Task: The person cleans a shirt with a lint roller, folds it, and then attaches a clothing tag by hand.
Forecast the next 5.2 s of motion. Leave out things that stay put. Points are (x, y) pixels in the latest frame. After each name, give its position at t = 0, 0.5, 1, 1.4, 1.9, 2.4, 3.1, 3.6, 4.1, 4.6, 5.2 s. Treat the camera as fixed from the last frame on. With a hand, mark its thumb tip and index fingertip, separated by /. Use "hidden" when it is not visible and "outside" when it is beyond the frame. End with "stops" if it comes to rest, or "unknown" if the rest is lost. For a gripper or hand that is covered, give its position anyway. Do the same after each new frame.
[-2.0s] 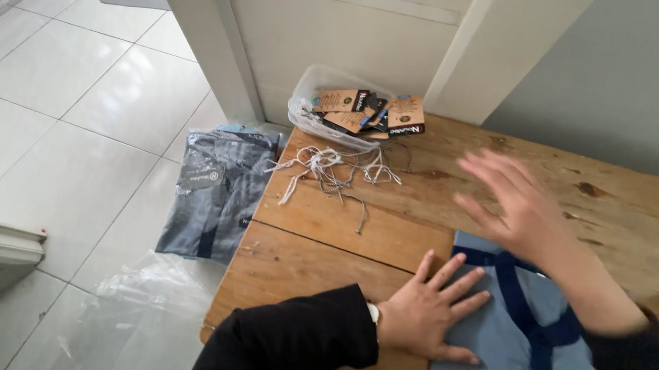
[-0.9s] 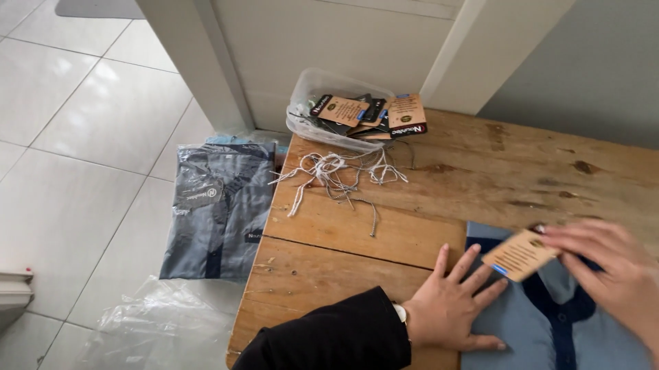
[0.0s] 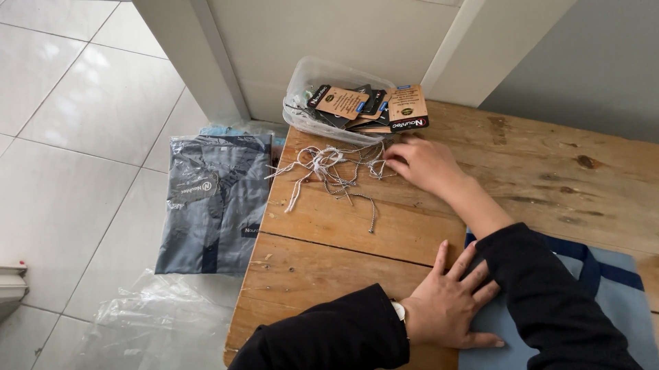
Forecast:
brown and black clothing tag: (544, 277) (552, 290) (552, 290) (552, 290) (552, 290) (552, 290) (552, 290) (548, 289) (601, 357) (582, 353) (582, 353)
white string: (379, 166) (431, 193) (537, 254) (580, 274) (518, 249) (367, 163) (357, 187) stops
gray tag string: (413, 165) (413, 165) (413, 165) (413, 165) (413, 165) (410, 172) outside outside outside (574, 261) (581, 268)
left hand: (503, 345)/(500, 281) (502, 345)/(506, 276) (496, 314)/(486, 278) (590, 320)/(587, 268) (517, 241)/(521, 226) (365, 169)/(361, 160) (614, 296)/(608, 264) (557, 296)/(561, 258) (619, 352)/(620, 311) (539, 252)/(532, 231) (546, 253)/(552, 238)
right hand: (386, 162)/(385, 159) (453, 196)/(449, 198) (567, 267)/(559, 261) (610, 284)/(603, 277) (535, 254)/(529, 242) (424, 187)/(427, 183) outside outside outside (582, 266)/(584, 263) (582, 275)/(584, 273)

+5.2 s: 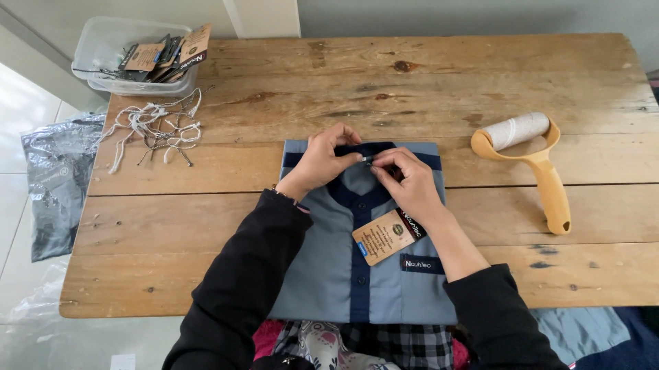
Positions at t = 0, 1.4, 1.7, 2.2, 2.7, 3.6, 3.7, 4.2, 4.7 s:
gray tag string: (371, 160) (372, 162) (369, 160) (366, 159) (378, 167) (399, 181) stops
left hand: (359, 158)/(358, 141) (361, 160)/(361, 136) (360, 159)/(361, 136) (361, 159)/(361, 134) (367, 159)/(363, 134) (315, 112)/(299, 95) (307, 112)/(293, 98) (304, 134)/(294, 132) (352, 144)/(345, 149)
right hand: (373, 167)/(373, 165) (376, 165)/(376, 163) (375, 160)/(374, 161) (370, 157)/(371, 162) (364, 161)/(363, 161) (171, 118)/(170, 117) (177, 119)/(176, 118) (187, 115)/(189, 112) (198, 103)/(198, 95)

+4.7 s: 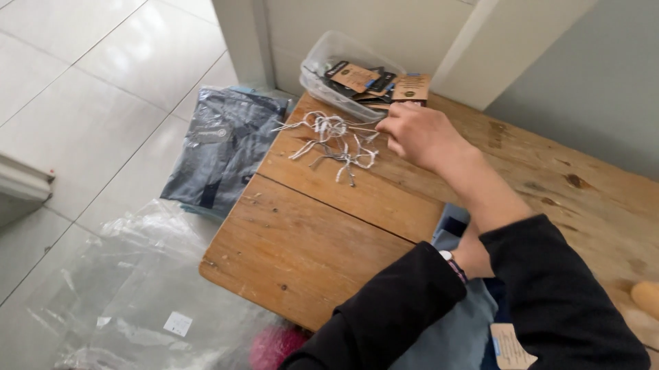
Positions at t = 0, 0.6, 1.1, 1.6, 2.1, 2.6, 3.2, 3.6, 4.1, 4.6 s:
thin metal threading needle: (362, 125) (556, 263) (550, 266) (550, 266) (546, 268) (537, 265) (535, 267) (536, 268) (540, 268) (542, 268)
left hand: (504, 235)/(491, 235) (514, 252)/(522, 228) (520, 250)/(531, 231) (522, 251)/(533, 232) (520, 254)/(533, 231) (518, 255)/(534, 235) (515, 259)/(535, 234) (518, 262)/(539, 236) (519, 261)/(530, 244) (517, 259)/(528, 244)
right hand: (390, 141)/(394, 134) (575, 285)/(571, 275) (565, 283)/(562, 277) (567, 284)/(563, 280) (564, 284)/(558, 278) (556, 278)/(551, 275) (550, 274)/(548, 273) (545, 272)/(545, 274) (555, 277)/(553, 274) (557, 281)/(557, 276)

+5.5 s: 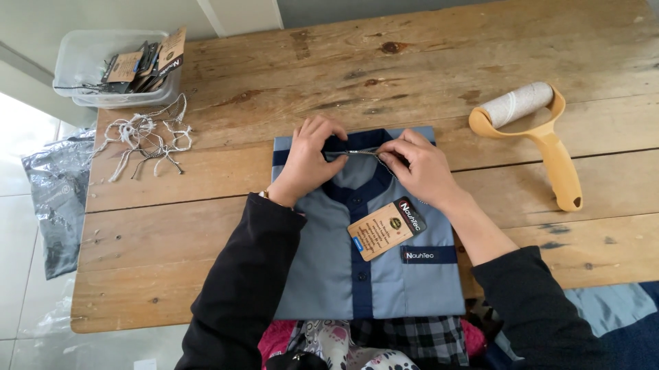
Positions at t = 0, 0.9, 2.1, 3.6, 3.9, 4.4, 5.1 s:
brown and black clothing tag: (386, 228) (386, 228) (386, 228) (339, 192) (340, 195) stops
gray tag string: (385, 164) (368, 157) (372, 161) (361, 177) (366, 168) (364, 168) (357, 161)
thin metal threading needle: (357, 152) (410, 132) (410, 132) (410, 132) (407, 132) (402, 132) (370, 172)
left hand: (345, 156)/(344, 139) (345, 151)/(343, 147) (333, 133)/(333, 135) (356, 171)/(345, 151) (353, 169)/(345, 152) (355, 170)/(344, 154) (356, 166)/(344, 159)
right hand: (382, 154)/(382, 153) (391, 177)/(399, 160) (402, 165)/(395, 160) (366, 169)/(369, 170) (403, 146)/(406, 134) (413, 144)/(414, 138) (380, 176)/(377, 173)

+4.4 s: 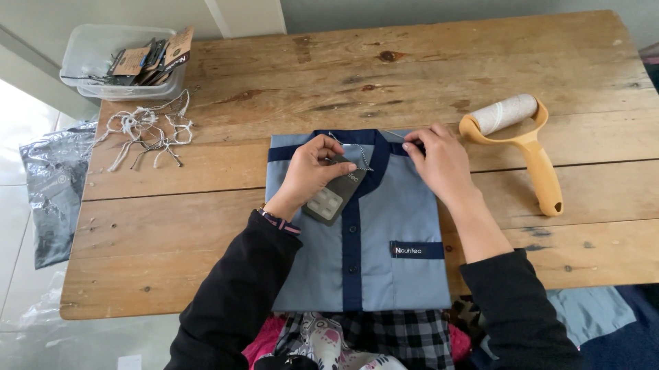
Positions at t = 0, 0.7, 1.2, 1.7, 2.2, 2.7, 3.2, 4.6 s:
brown and black clothing tag: (334, 194) (336, 195) (336, 194) (336, 194) (336, 193) (335, 194) (338, 191) (355, 189)
thin metal threading needle: (397, 136) (366, 169) (362, 167) stops
right hand: (407, 147)/(408, 142) (375, 173)/(372, 170) (373, 171)/(371, 170) (371, 172)/(369, 171) (373, 168)/(370, 169) (372, 166)/(370, 171) (374, 166)/(371, 170) (371, 167)/(367, 166)

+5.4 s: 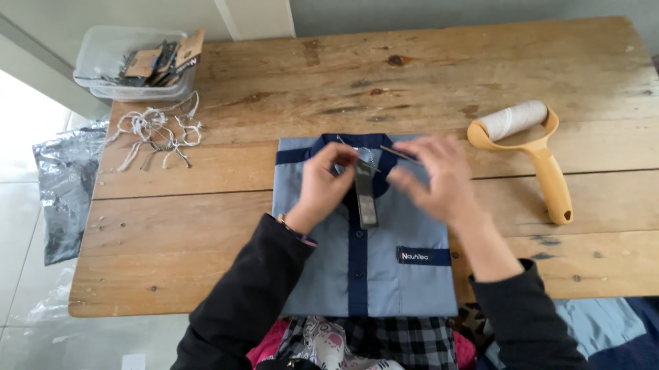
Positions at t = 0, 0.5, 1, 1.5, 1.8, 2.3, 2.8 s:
gray tag string: (361, 153) (359, 149) (365, 154) (347, 149) (350, 149) (358, 140) (360, 142)
thin metal threading needle: (397, 154) (412, 162) hidden hidden hidden hidden hidden
left hand: (351, 163)/(357, 153) (370, 171)/(370, 162) (352, 158)/(351, 153) (334, 151)/(334, 135) (340, 149)/(336, 147) (354, 128)/(355, 135) (358, 147)/(358, 136)
right hand: (389, 175)/(394, 147) (363, 194)/(375, 161) (372, 177)/(375, 159) (355, 172)/(359, 166) (357, 162)/(359, 160) (365, 144)/(367, 143) (362, 140)/(361, 138)

